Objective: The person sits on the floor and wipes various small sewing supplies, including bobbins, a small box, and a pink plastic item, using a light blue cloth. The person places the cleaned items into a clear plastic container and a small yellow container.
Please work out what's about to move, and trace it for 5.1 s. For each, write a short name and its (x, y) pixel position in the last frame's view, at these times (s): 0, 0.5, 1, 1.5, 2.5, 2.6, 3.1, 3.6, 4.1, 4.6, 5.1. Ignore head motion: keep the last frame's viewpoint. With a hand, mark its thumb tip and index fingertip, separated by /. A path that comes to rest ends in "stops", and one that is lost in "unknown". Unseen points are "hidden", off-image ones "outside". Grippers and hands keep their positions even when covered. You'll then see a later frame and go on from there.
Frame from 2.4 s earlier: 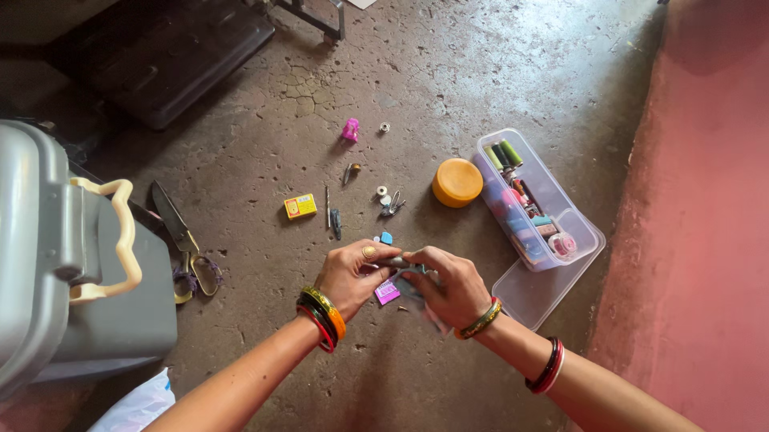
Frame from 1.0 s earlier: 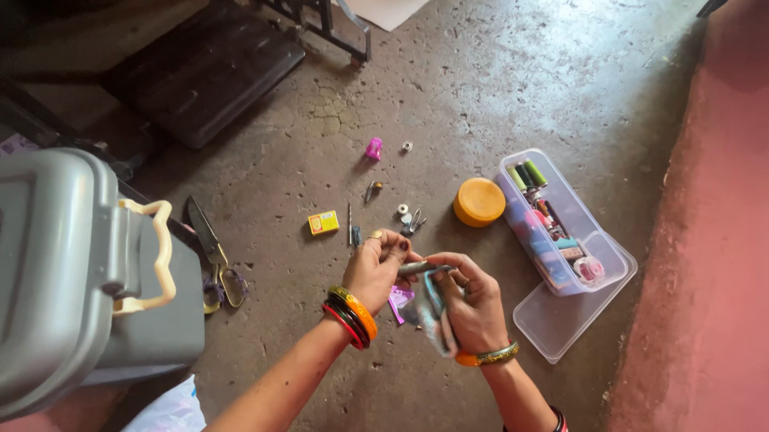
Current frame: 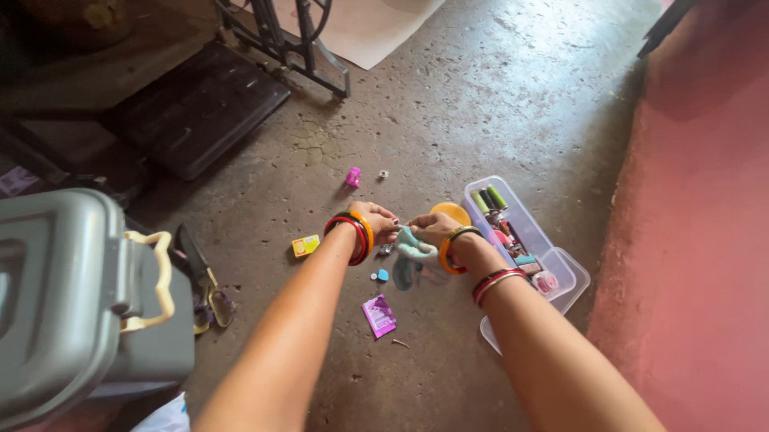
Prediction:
light blue cloth: (412, 256) (419, 268) (427, 286) (426, 281) (422, 286) (427, 282) (493, 252) (503, 254) (468, 257) (399, 282) (401, 285)
slim grey pen-shaped tool: (401, 226) (397, 238) (405, 250) (408, 252) (408, 255) (412, 251) (476, 213) (506, 223) hidden hidden hidden
small pronged metal tool: (388, 233) (388, 233) (388, 233) (388, 233) (388, 233) (388, 233) (388, 233) (388, 233) (388, 233) (386, 238) (393, 253)
left hand: (398, 220)/(394, 217) (407, 247)/(406, 238) (404, 255)/(408, 240) (417, 253)/(416, 250) (403, 252)/(405, 250) (406, 250)/(408, 247) (422, 242)/(422, 246) (410, 247)/(411, 250) (375, 253)/(376, 252) (371, 258)/(374, 256) (390, 249)/(395, 249)
right hand: (409, 229)/(407, 232) (411, 239)/(409, 245) (422, 254)/(420, 261) (419, 257)/(417, 262) (410, 249)/(411, 259) (413, 251)/(413, 258) (488, 216)/(487, 219) (514, 231)/(521, 230) (462, 214)/(463, 212) (390, 256)/(388, 242) (391, 256)/(396, 249)

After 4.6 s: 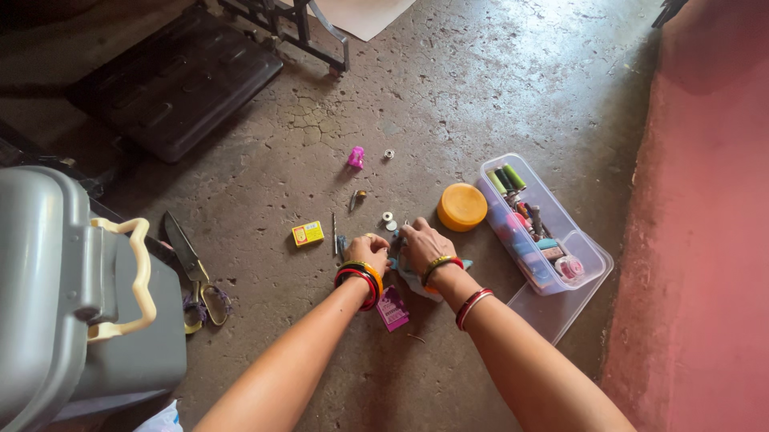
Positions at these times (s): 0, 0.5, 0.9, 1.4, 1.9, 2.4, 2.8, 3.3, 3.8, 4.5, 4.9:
light blue cloth: (415, 276) (420, 280) (427, 268) (456, 250) (387, 234) (418, 220) (407, 236) (428, 239) (424, 239) (426, 235) (444, 245)
small pronged metal tool: (402, 230) (411, 246) (404, 235) (386, 240) (394, 255) (403, 272) (396, 263) (412, 261) (403, 255) (409, 247) (416, 240)
left hand: (384, 250)/(387, 247) (403, 240)/(409, 240) (393, 234)/(402, 227) (381, 245)/(385, 226) (387, 237)/(398, 232) (397, 254)/(415, 250) (390, 210)/(415, 231) (409, 259)/(424, 250) (405, 249)/(404, 236) (407, 243)/(414, 237) (400, 238)/(404, 231)
right hand: (405, 248)/(402, 234) (409, 249)/(414, 241) (437, 225)/(436, 228) (468, 211)/(464, 231) (386, 260)/(388, 230) (419, 235)/(416, 228) (395, 262)/(408, 237) (445, 216)/(431, 223) (425, 245)/(422, 225) (431, 237)/(425, 233) (450, 233)/(438, 234)

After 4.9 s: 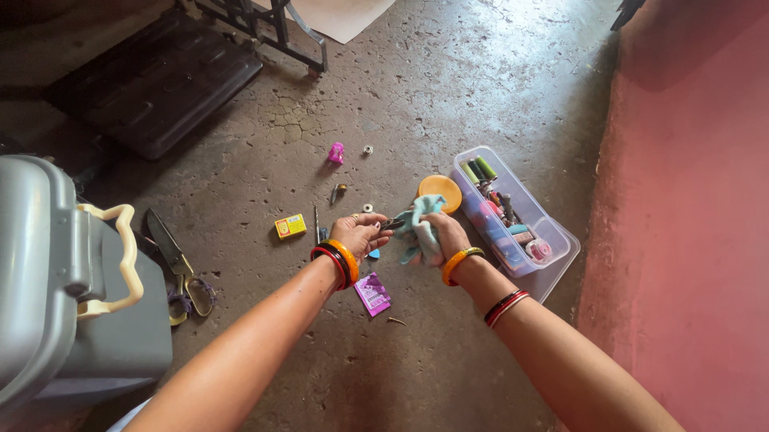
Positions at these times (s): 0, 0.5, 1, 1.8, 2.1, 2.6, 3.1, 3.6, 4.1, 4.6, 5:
light blue cloth: (421, 229) (415, 229) (411, 230) stops
left hand: (379, 225)/(384, 219) (379, 221)/(384, 223) (375, 220)/(374, 222) (376, 222)/(371, 223) (375, 220)/(371, 223) (370, 225)/(375, 229) (372, 228)/(378, 234) (374, 238)/(373, 232) (376, 228)/(372, 221) (383, 235)/(375, 229) (379, 234)/(375, 230)
right hand: (426, 217)/(415, 219) (409, 227)/(407, 231) (407, 226)/(403, 229) (402, 229)/(400, 232) (402, 226)/(400, 230) (400, 224)/(397, 221) (401, 230)/(400, 226) (400, 230)/(396, 233) (402, 227)/(400, 229) (403, 225)/(402, 225) (402, 227)/(401, 221)

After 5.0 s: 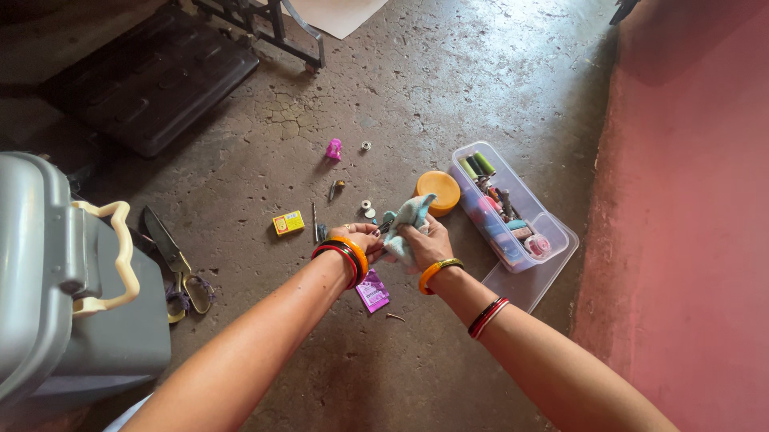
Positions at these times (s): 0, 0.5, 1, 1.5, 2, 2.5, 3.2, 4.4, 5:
light blue cloth: (407, 227) (409, 222) (391, 231) (393, 252) (481, 207) (501, 197) (393, 241) (420, 256) (414, 256)
small pronged metal tool: (383, 229) (375, 220) (375, 222) (386, 222) (485, 180) hidden hidden hidden hidden
white thread bobbin: (365, 204) (365, 204) (365, 204) (365, 204) (365, 204) (365, 204) (366, 204) (390, 222) (398, 220)
left hand: (378, 232)/(375, 228) (371, 223)/(370, 210) (373, 219)/(374, 213) (380, 214)/(381, 212) (400, 221)/(400, 222) (364, 240)/(367, 238) (353, 223)/(355, 214) (383, 219)/(389, 218) (390, 222)/(396, 221)
right hand: (402, 224)/(401, 219) (412, 202)/(408, 205) (383, 222)/(390, 217) (390, 230)/(392, 218) (486, 187)/(492, 190) (504, 175)/(519, 182) (384, 213)/(369, 195) (395, 227)/(393, 229) (397, 233)/(403, 226)

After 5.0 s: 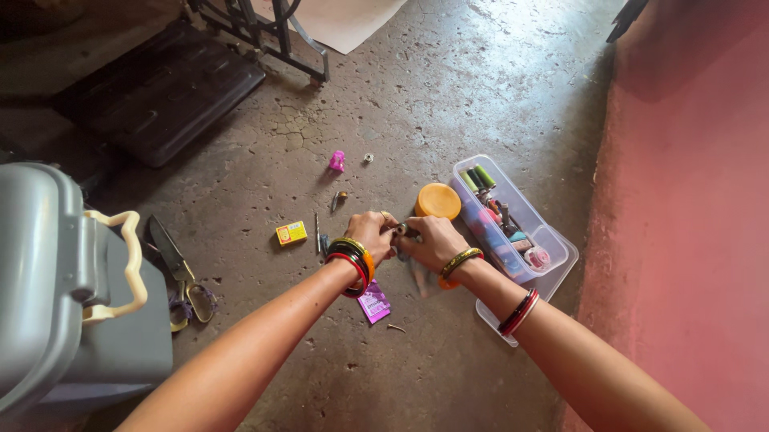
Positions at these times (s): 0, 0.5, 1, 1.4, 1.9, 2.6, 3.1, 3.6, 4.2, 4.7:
light blue cloth: (416, 264) (413, 260) (413, 256) (419, 259) (416, 260) (411, 254) (401, 243) (406, 262) (416, 262) (413, 258)
left hand: (392, 230)/(398, 229) (391, 237)/(402, 238) (394, 229)/(400, 224) (388, 235)/(396, 233) (386, 221)/(388, 223) (387, 213)/(388, 215) (388, 223)/(388, 224) (386, 213)/(382, 214) (387, 224)/(385, 222) (391, 222)/(387, 217)
right hand: (399, 241)/(405, 234) (394, 233)/(395, 215) (405, 222)/(406, 216) (403, 235)/(410, 227) (397, 240)/(396, 223) (393, 239)/(394, 217) (395, 234)/(401, 225) (391, 228)/(399, 225) (393, 245)/(397, 236) (395, 240)/(405, 219)

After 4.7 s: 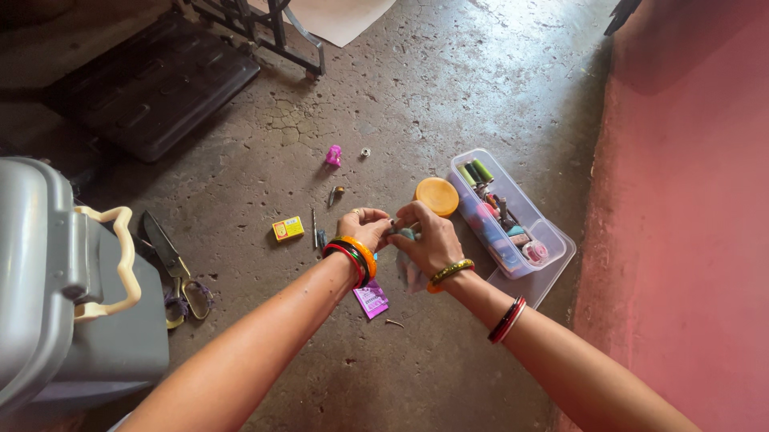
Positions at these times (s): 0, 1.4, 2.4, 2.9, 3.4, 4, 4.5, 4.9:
light blue cloth: (410, 256) (423, 249) (509, 229) (392, 203) (364, 189) (387, 202) (427, 239) (428, 248)
white thread bobbin: (393, 226) (407, 237) (483, 235) (517, 234) stops
small silvery bobbin: (365, 152) (365, 152) (365, 152) (365, 152) (365, 152) (377, 179) (393, 207) (401, 222)
left hand: (388, 219)/(384, 215) (396, 232)/(391, 231) (386, 232)/(384, 235) (356, 216)/(358, 216) (349, 204)/(352, 204) (356, 197)/(357, 190) (386, 205)/(388, 207) (394, 218)/(394, 222)
right hand: (392, 237)/(402, 216) (416, 249)/(411, 232) (520, 230)/(514, 226) (397, 197)/(389, 180) (371, 179)/(359, 144) (380, 194)/(380, 172) (428, 224)/(408, 199) (406, 235)/(403, 216)

